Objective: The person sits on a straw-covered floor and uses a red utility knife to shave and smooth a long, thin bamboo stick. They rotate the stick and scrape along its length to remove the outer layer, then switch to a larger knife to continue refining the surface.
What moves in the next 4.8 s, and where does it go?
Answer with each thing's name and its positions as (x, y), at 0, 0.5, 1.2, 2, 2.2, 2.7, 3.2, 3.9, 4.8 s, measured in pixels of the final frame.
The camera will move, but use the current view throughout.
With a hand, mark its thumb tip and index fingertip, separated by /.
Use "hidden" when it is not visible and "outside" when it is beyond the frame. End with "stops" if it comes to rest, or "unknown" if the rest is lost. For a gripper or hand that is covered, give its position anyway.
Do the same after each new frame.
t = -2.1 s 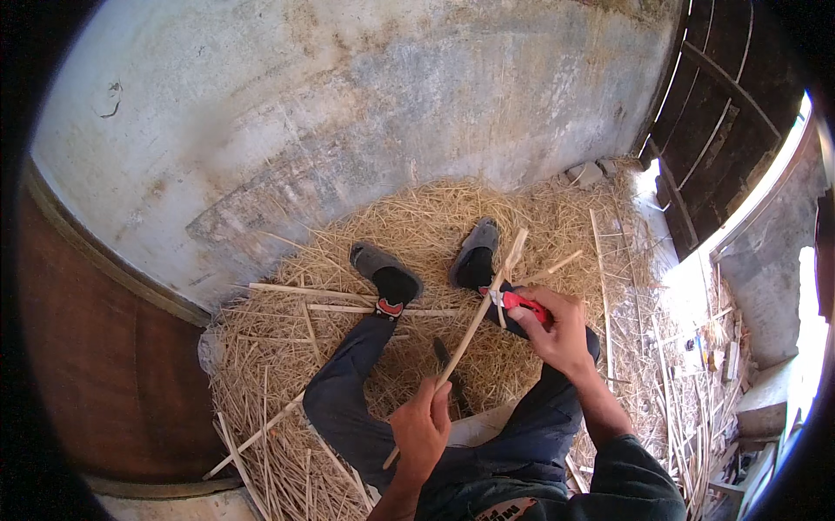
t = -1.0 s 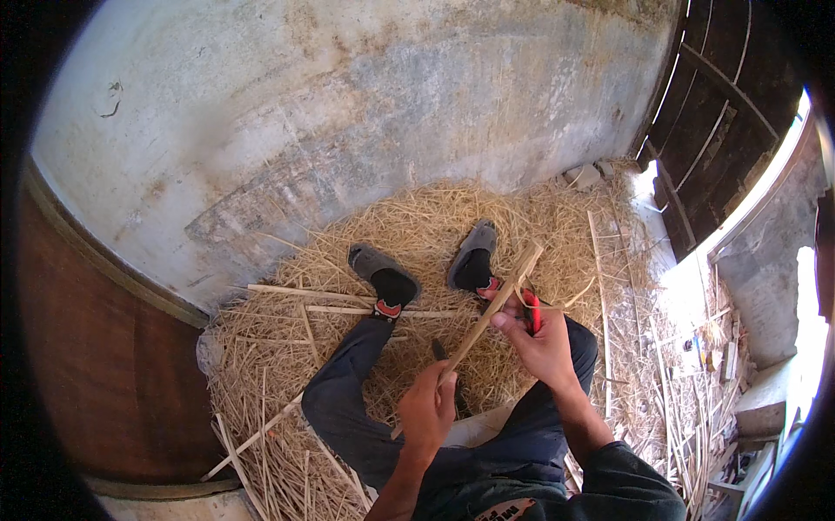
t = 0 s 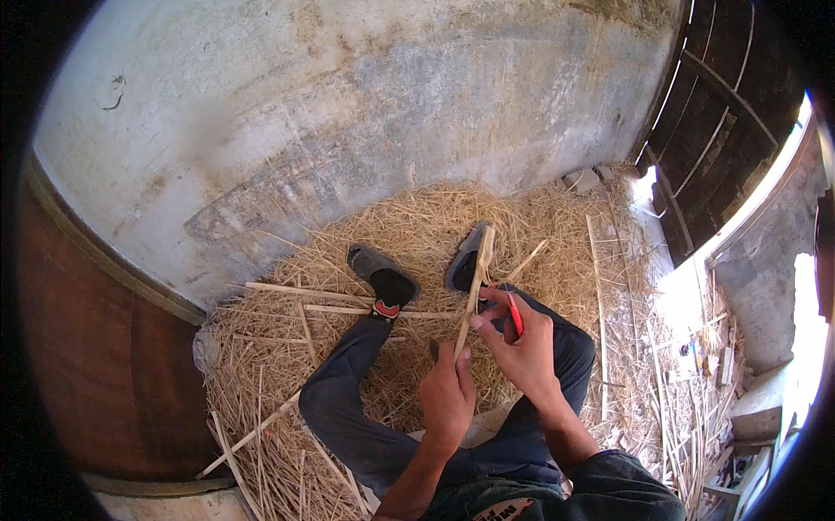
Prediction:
long thin bamboo stick: (467, 320) (467, 325) (464, 344) (456, 372) (455, 368) (456, 366) (453, 376) (464, 351) (487, 296)
red utility knife: (514, 315) (525, 338) (492, 328) (522, 339) (521, 330) (503, 338) (536, 329) (549, 289) (514, 334)
left hand: (466, 354)/(460, 353) (466, 356)/(462, 351) (466, 358)/(461, 350) (454, 382)/(459, 380) (453, 380)/(458, 377) (455, 379)/(456, 376) (452, 386)/(458, 386) (450, 386)/(458, 381) (464, 372)/(477, 367)
right hand: (478, 321)/(487, 293) (491, 324)/(501, 307) (491, 332)/(492, 313) (511, 355)/(512, 342) (511, 351)/(517, 340) (503, 347)/(499, 327) (522, 346)/(517, 345) (530, 304)/(521, 317) (503, 349)/(505, 319)

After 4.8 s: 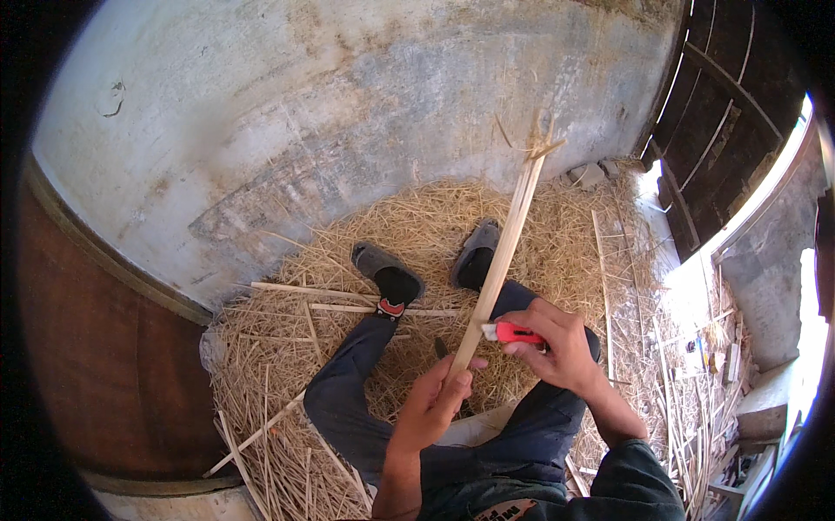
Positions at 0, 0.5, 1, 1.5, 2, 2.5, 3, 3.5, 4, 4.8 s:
long thin bamboo stick: (489, 294) (492, 276) (493, 274) (494, 279) (508, 304) (482, 293) (489, 282) (489, 283) (485, 287) (490, 314)
red utility knife: (515, 333) (495, 347) (493, 345) (504, 330) (565, 255) (510, 324) (493, 345) (496, 338) (497, 333) (537, 270)
left hand: (466, 372)/(479, 366) (477, 362)/(479, 356) (471, 354)/(474, 361) (471, 361)/(470, 383) (470, 388)/(469, 403) (454, 377)/(464, 386) (465, 368)/(466, 372) (462, 370)/(464, 380) (460, 375)/(460, 386) (464, 396)/(462, 405)
right hand: (505, 348)/(507, 318) (489, 363)/(491, 333) (490, 360)/(491, 330) (497, 344)/(502, 314) (546, 268)/(550, 249) (504, 332)/(506, 314) (483, 360)/(486, 336) (485, 351)/(492, 328) (487, 343)/(492, 321) (520, 277)/(527, 262)

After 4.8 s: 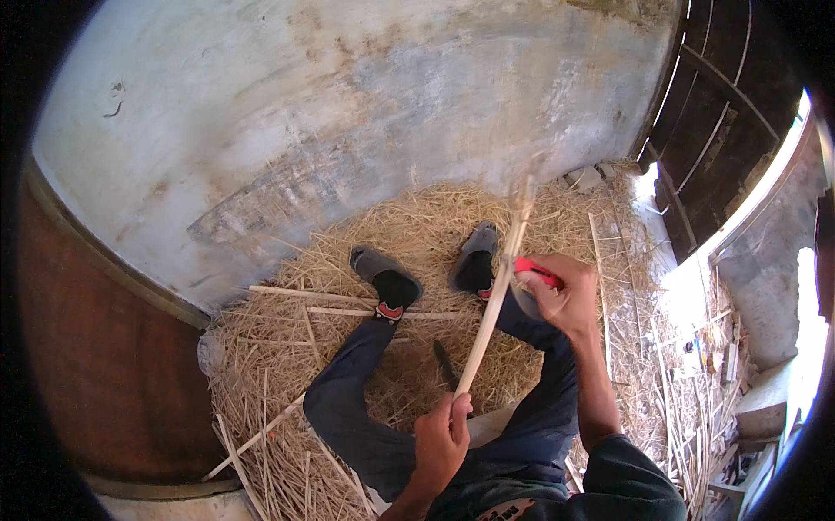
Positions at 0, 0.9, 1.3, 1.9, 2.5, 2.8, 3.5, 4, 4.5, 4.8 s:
long thin bamboo stick: (491, 317) (485, 329) (497, 325) (506, 311) (519, 294) (525, 293) (510, 252) (501, 240) (508, 248) (515, 242)
red utility knife: (536, 272) (543, 266) (541, 282) (539, 296) (561, 260) (557, 269) (524, 312) (499, 353) (499, 350) (503, 347)
left hand: (465, 398)/(464, 406) (446, 405)/(450, 422) (454, 397)/(461, 419) (464, 394)/(481, 407) (445, 400)/(464, 400) (455, 401)/(475, 403) (475, 360)/(481, 361) (493, 358)/(483, 358) (490, 355)/(479, 356) (483, 354)/(480, 357)
right hand: (520, 280)/(526, 264) (546, 254)/(530, 272) (540, 293)/(527, 289) (520, 298)/(510, 289) (547, 259)/(540, 251) (535, 274)/(531, 239) (516, 318)/(515, 297) (493, 367)/(493, 340) (493, 364)/(496, 339) (494, 360)/(500, 334)

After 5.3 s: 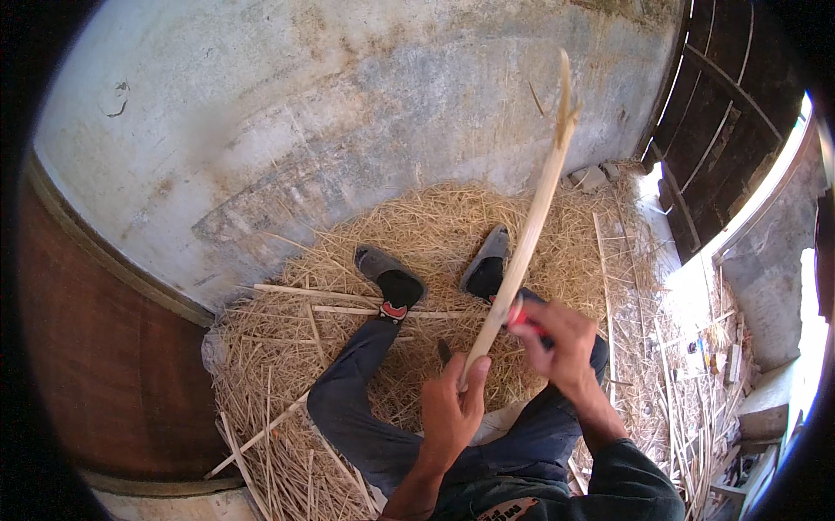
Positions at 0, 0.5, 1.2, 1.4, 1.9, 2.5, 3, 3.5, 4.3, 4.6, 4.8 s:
long thin bamboo stick: (519, 260) (505, 297) (504, 321) (501, 319) (485, 275) (494, 264) (506, 257) (507, 291) (506, 319) (495, 291) (500, 273)
red utility knife: (524, 322) (544, 276) (565, 239) (557, 241) (505, 340) (491, 352) (498, 345) (539, 287) (568, 244) (545, 295) (510, 337)
left hand: (483, 361)/(477, 368) (477, 379)/(468, 394) (471, 399)/(466, 414) (462, 399)/(463, 415) (471, 368)/(470, 376) (471, 359)/(471, 366) (472, 360)/(466, 373) (475, 383)/(472, 396) (458, 396)/(467, 405) (458, 379)/(469, 378) (466, 371)/(470, 367)
right hand: (512, 327)/(518, 308) (538, 279)/(539, 265) (554, 235)/(555, 233) (559, 232)/(547, 245) (497, 350)/(500, 330) (485, 365)/(487, 341) (491, 354)/(495, 334) (529, 291)/(531, 279) (569, 240)/(555, 246) (532, 299)/(535, 285) (499, 346)/(506, 325)

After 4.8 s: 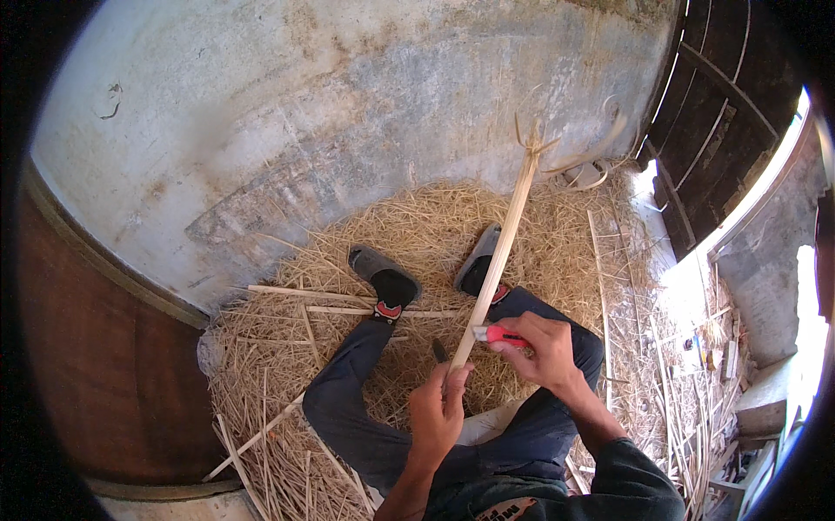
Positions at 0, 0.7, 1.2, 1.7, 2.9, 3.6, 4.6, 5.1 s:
long thin bamboo stick: (494, 272) (501, 271) (545, 302) (513, 290) (520, 241) (523, 251) (510, 312) (516, 296)
red utility knife: (505, 336) (501, 331) (593, 249) (546, 292) (507, 343) (509, 338) (567, 242) (577, 232)
left hand: (461, 372)/(465, 367) (461, 369)/(460, 369) (467, 408)/(470, 411) (472, 380)/(478, 379) (483, 356)/(476, 333) (482, 360)/(471, 341) (480, 396)/(471, 383) (468, 397)/(457, 405)
right hand: (495, 346)/(501, 325) (486, 344)/(495, 325) (574, 239)/(576, 241) (518, 296)/(514, 284) (497, 356)/(501, 332) (507, 341)/(512, 323) (559, 240)/(566, 232) (582, 221)/(562, 240)

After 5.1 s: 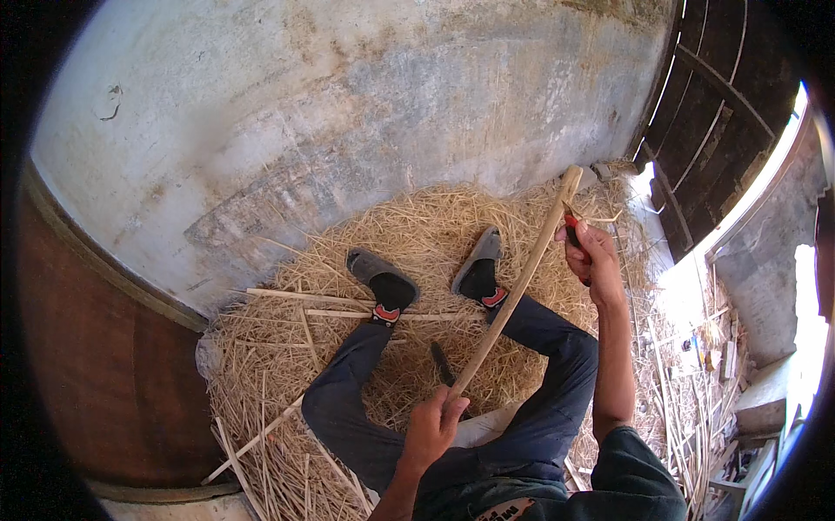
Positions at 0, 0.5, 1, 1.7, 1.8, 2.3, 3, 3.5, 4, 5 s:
long thin bamboo stick: (514, 298) (502, 263) (505, 255) (524, 289) (518, 279) (519, 278) (515, 283) (516, 312) (505, 317) (480, 280)
red utility knife: (574, 234) (502, 339) (495, 346) (567, 275) (560, 288) (534, 308) (537, 300) (578, 245) (556, 244) (493, 336)
left hand: (466, 398)/(455, 406) (483, 370)/(462, 376) (474, 357)/(463, 369) (475, 385)/(468, 398) (474, 381)/(465, 394) (470, 382)/(454, 396) (465, 386)/(453, 399) (465, 410)/(454, 419) (451, 409)/(447, 427) (450, 384)/(463, 413)
right hand: (579, 224)/(560, 242) (495, 348)/(500, 328) (487, 358)/(494, 337) (553, 275)/(558, 269) (543, 291)/(549, 281) (520, 318)/(529, 297) (521, 309)/(530, 292) (571, 241)/(577, 237) (560, 242)/(556, 262) (486, 348)/(489, 326)

